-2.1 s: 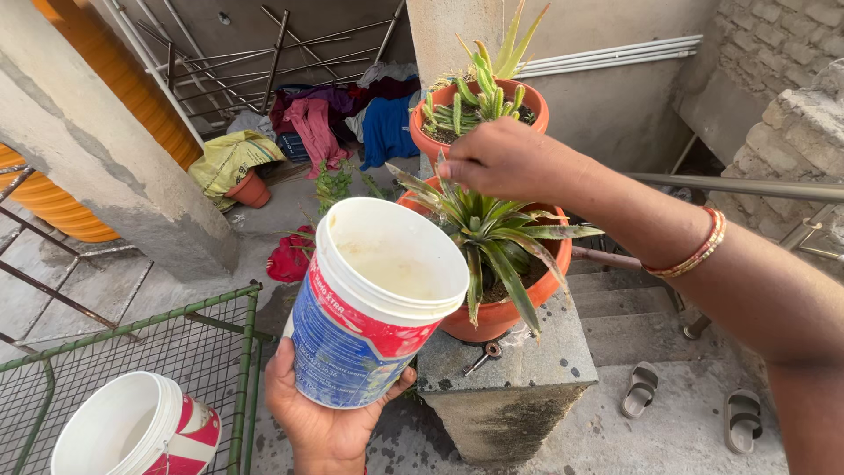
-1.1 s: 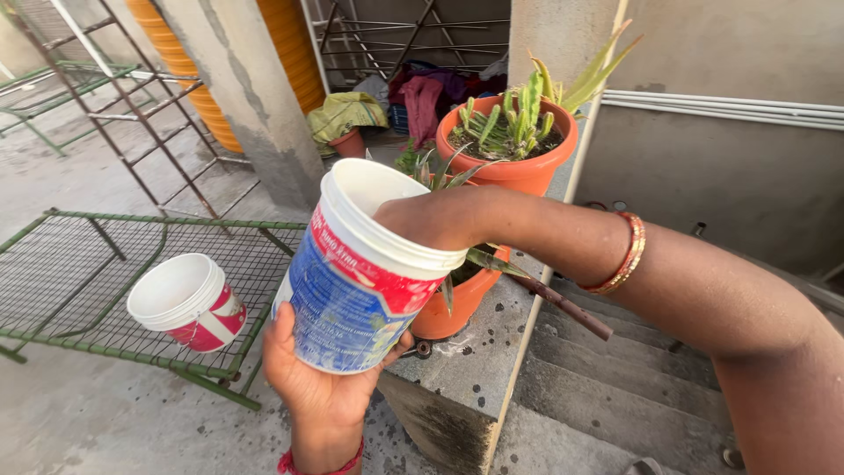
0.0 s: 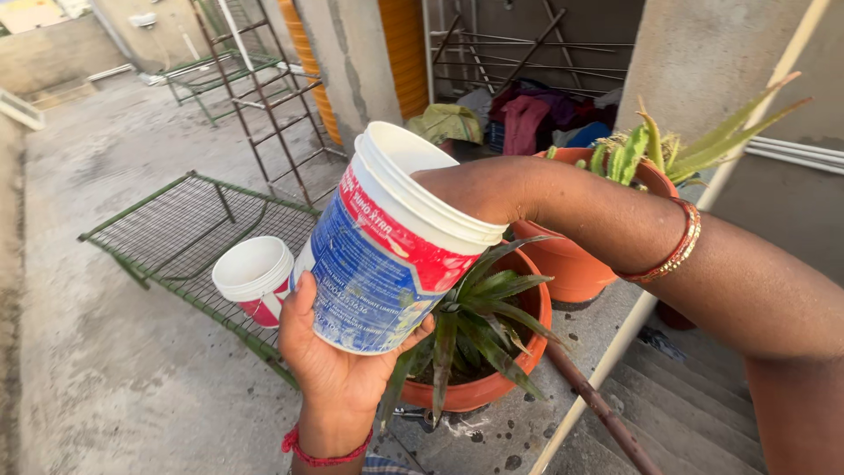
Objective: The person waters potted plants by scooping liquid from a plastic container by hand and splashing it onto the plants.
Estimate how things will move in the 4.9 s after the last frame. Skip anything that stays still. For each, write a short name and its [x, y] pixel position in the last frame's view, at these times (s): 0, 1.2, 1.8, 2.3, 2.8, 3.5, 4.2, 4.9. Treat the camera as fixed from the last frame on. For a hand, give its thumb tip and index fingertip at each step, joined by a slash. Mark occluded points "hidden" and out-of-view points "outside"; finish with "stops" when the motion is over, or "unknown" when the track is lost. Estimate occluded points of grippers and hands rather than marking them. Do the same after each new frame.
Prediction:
white plastic container with blue and red label: [390, 244] [560, 247] [600, 258] [603, 269] [591, 274] [563, 279] [571, 276] [575, 266]
left hand: [299, 276]/[358, 241] [490, 295]/[504, 248] [547, 302]/[565, 265] [564, 310]/[561, 273] [556, 310]/[557, 280] [526, 312]/[529, 287] [523, 301]/[542, 279] [530, 297]/[544, 272]
right hand: [415, 265]/[398, 257] [628, 118]/[612, 136] [611, 98]/[622, 121] [625, 255]/[595, 247] [626, 172]/[618, 167] [606, 139]/[601, 150] [608, 252]/[588, 243] [571, 247]/[550, 248]

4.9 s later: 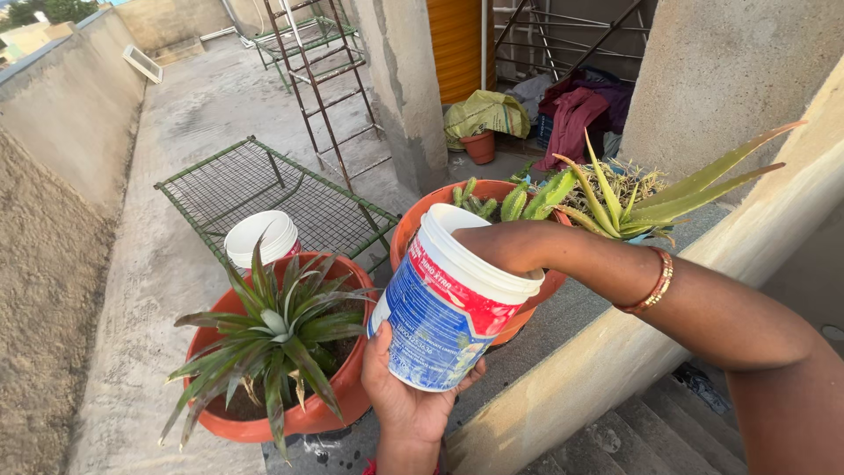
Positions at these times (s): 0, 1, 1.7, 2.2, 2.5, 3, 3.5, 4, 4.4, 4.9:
white plastic container with blue and red label: [451, 298] [436, 267] stops
left hand: [378, 324]/[423, 298] [366, 293]/[408, 266] [357, 295]/[405, 268] [354, 291]/[403, 265] [361, 288]/[406, 265] [352, 292]/[404, 266] [354, 291]/[405, 268] [354, 293]/[404, 268] [355, 291]/[404, 265] [359, 287]/[407, 266]
right hand: [443, 278]/[427, 274] [458, 217]/[477, 215] [414, 268]/[393, 265] [483, 179]/[479, 180] [452, 272]/[433, 258] [486, 165]/[495, 164] [450, 187]/[464, 199] [444, 262]/[419, 253] [479, 121]/[491, 146] [421, 263]/[402, 262]

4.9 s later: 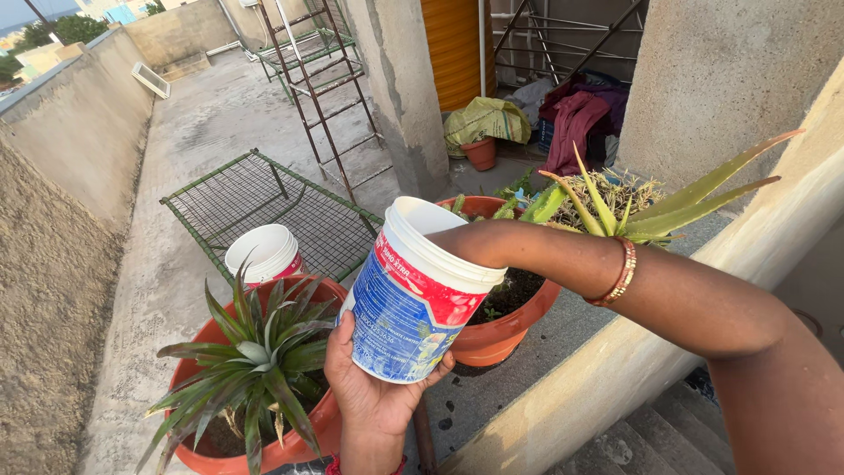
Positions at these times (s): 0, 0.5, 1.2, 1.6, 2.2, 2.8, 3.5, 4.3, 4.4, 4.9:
right hand: [403, 288]/[385, 287] [483, 189]/[497, 184] [475, 131]/[501, 162] [416, 280]/[398, 264] [470, 205]/[476, 203] [447, 182]/[452, 198] [432, 242]/[443, 241] [420, 163]/[460, 185] [424, 138]/[458, 158] [403, 286]/[388, 283]

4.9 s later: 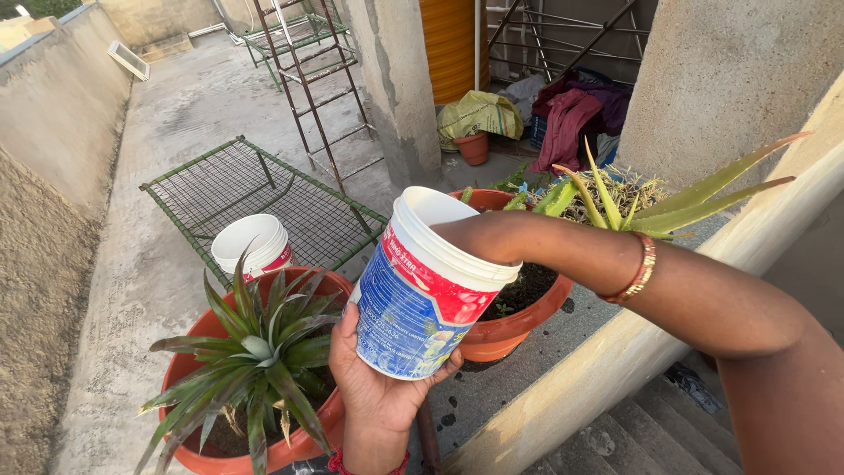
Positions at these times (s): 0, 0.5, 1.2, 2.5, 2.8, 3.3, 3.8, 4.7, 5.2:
left hand: [343, 307]/[399, 280] [345, 312]/[401, 284] [344, 309]/[400, 283] [339, 324]/[397, 297] [340, 319]/[398, 293] [342, 317]/[397, 291] [344, 322]/[399, 293] stops
right hand: [412, 276]/[396, 273] [468, 200]/[467, 204] [466, 186]/[481, 186] [439, 295]/[431, 289] [497, 188]/[502, 199] [432, 299]/[412, 288] [488, 210]/[485, 213] [454, 232]/[441, 229] [470, 157]/[490, 182]

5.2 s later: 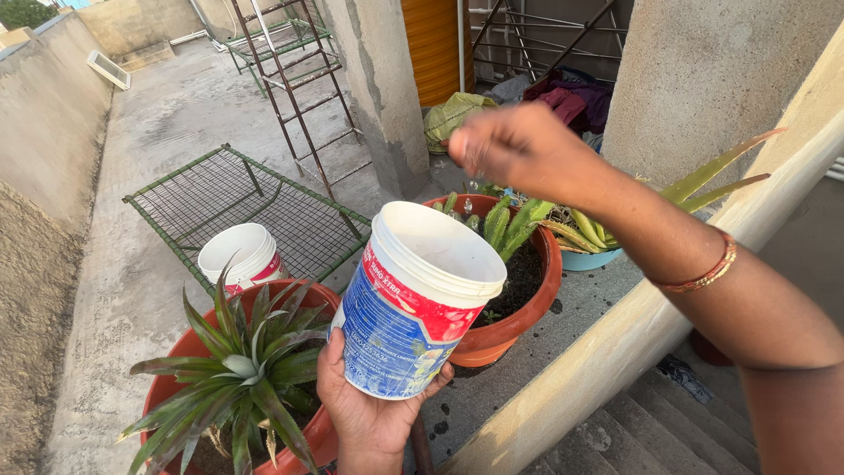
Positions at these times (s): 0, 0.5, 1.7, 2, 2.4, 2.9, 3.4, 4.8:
right hand: [452, 160]/[473, 185] [426, 315]/[404, 305] [464, 192]/[461, 193] [397, 282]/[406, 280] [414, 150]/[453, 177] [411, 282]/[396, 277] [461, 201]/[482, 211] [414, 249]/[426, 255]

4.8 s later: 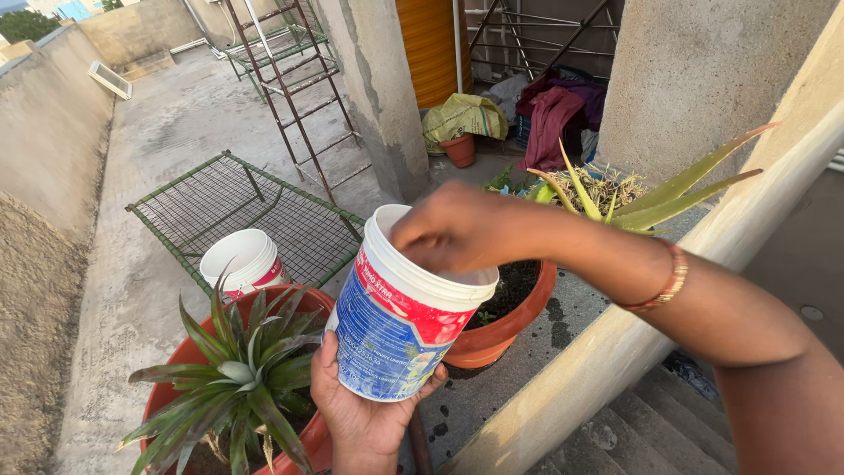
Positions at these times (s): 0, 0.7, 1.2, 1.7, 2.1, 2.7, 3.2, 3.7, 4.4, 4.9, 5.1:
right hand: [400, 256]/[414, 261] [438, 219]/[438, 225] [419, 162]/[450, 192] [417, 271]/[418, 281] [422, 209]/[425, 227] [381, 301]/[399, 299] [439, 146]/[446, 159] [390, 277]/[399, 279] [404, 316]/[378, 303] [441, 211]/[445, 207] [413, 297]/[386, 287]

